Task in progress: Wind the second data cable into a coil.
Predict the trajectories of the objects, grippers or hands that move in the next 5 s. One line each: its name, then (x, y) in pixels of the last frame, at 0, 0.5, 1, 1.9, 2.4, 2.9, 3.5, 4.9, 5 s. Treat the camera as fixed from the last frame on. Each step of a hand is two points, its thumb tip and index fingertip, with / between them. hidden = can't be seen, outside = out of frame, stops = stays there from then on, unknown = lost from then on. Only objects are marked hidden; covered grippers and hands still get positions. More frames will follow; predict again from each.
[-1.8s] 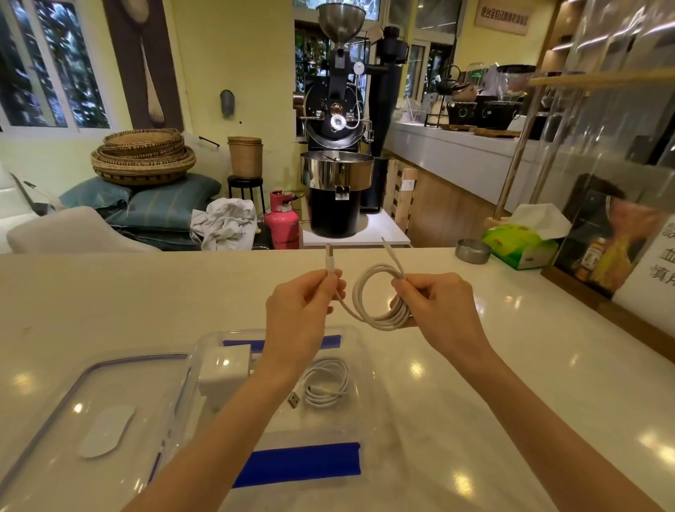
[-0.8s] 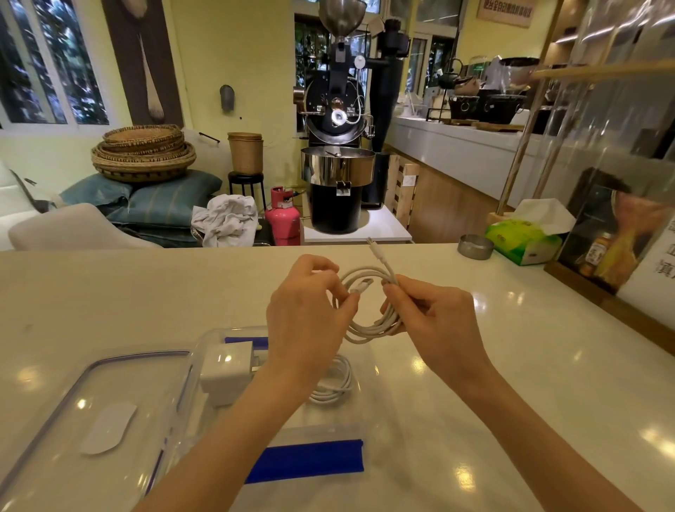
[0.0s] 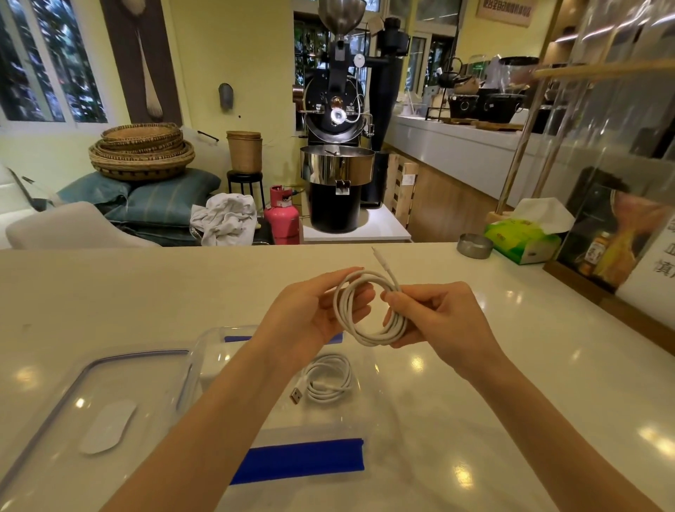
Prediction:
white USB data cable: (370, 307) (374, 300) (364, 293) (357, 288) (366, 295) (384, 309) (383, 317) (367, 308) (368, 307)
left hand: (352, 274)/(373, 276) (334, 264)/(304, 236) (349, 275)/(355, 271) (339, 276)/(344, 266) (351, 281)/(354, 269) (370, 292)/(382, 285) (368, 303)/(380, 300) (348, 292)/(353, 283) (350, 290)/(355, 281)
right hand: (383, 292)/(376, 301) (390, 293)/(383, 299) (375, 282)/(369, 292) (394, 280)/(386, 263) (382, 287)/(381, 281) (387, 295)/(369, 292) (421, 269)/(412, 258) (379, 296)/(378, 291) (381, 295)/(378, 290)

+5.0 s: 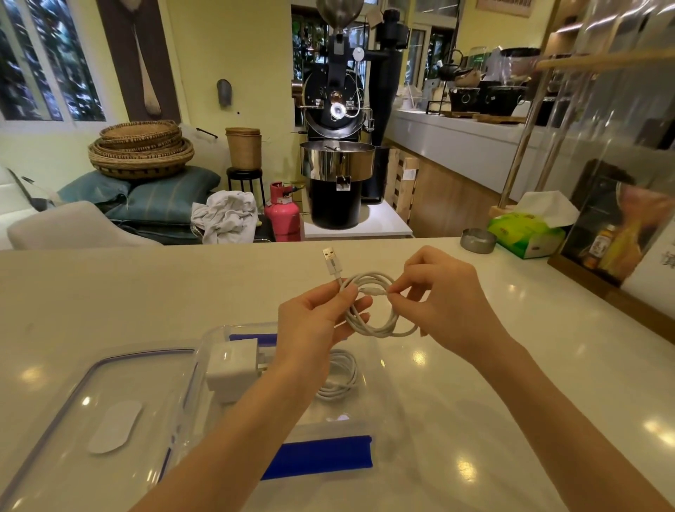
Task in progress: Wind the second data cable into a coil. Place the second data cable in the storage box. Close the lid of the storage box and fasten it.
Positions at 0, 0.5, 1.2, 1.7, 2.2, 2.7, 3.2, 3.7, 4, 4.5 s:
white USB data cable: (373, 304) (390, 312) (363, 318) (271, 371) (262, 404) stops
clear plastic lid with blue seal: (109, 428) (109, 428) (109, 428) (109, 428) (109, 428) (109, 428) (109, 428) (114, 445) (93, 405) (159, 257)
left hand: (355, 287)/(360, 278) (372, 295)/(382, 290) (345, 303)/(360, 303) (273, 344)/(280, 332) (285, 384)/(303, 373) (278, 368)/(294, 351) (95, 381)/(112, 366) (15, 459)/(15, 446) outside (80, 294)/(76, 270)
right hand: (386, 291)/(384, 286) (381, 292)/(370, 286) (353, 285)/(338, 277) (281, 355)/(282, 350) (274, 397)/(296, 415) (276, 373)/(294, 389) (188, 314)/(185, 316) (179, 347)/(183, 343) (173, 300)/(178, 307) (277, 225)/(276, 210)

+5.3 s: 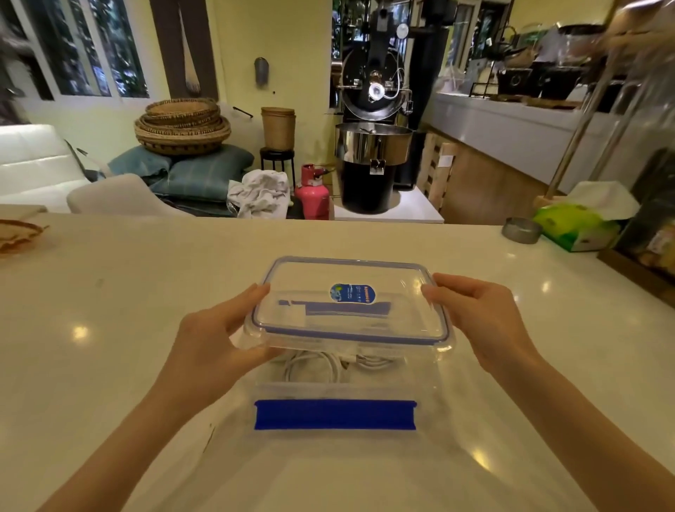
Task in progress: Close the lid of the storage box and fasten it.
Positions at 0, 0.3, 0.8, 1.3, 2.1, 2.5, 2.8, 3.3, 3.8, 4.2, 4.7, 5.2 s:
clear plastic lid with blue seal: (350, 301) (341, 313) (335, 331) (335, 334) (339, 338) (333, 336) (336, 336) stops
left hand: (289, 348)/(266, 272) (283, 381)/(255, 284) (273, 412)/(252, 314) (273, 410)/(251, 317) (273, 404)/(267, 342) (300, 448)/(300, 369) (284, 412)/(296, 362) (292, 419)/(295, 369) (292, 404)/(295, 368) (293, 401)/(295, 369) (303, 293)/(305, 286) (299, 288)/(302, 283)
right hand: (427, 278)/(430, 264) (417, 288)/(420, 282) (409, 304)/(412, 301) (406, 312)/(406, 297) (399, 316)/(410, 289) (348, 420)/(345, 357) (364, 403)/(355, 357) (371, 422)/(361, 362) (375, 405)/(359, 365) (375, 404)/(360, 366) (371, 286)/(360, 276) (362, 285)/(357, 290)

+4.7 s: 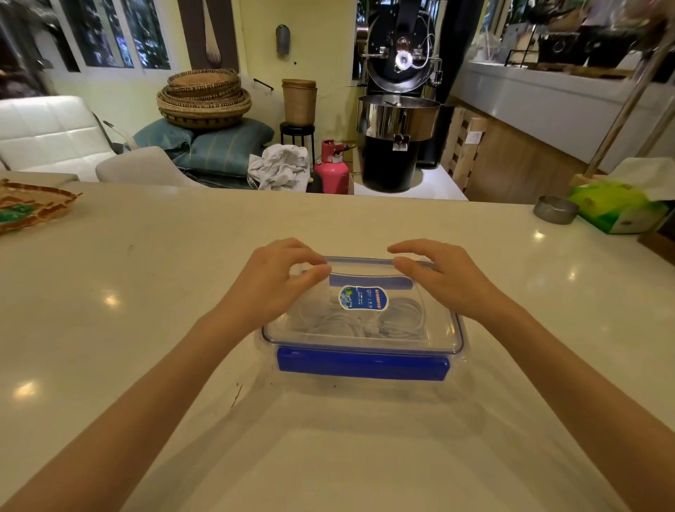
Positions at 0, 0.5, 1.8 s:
right hand: (396, 257)/(385, 247) (386, 256)/(381, 262) (390, 255)/(391, 255)

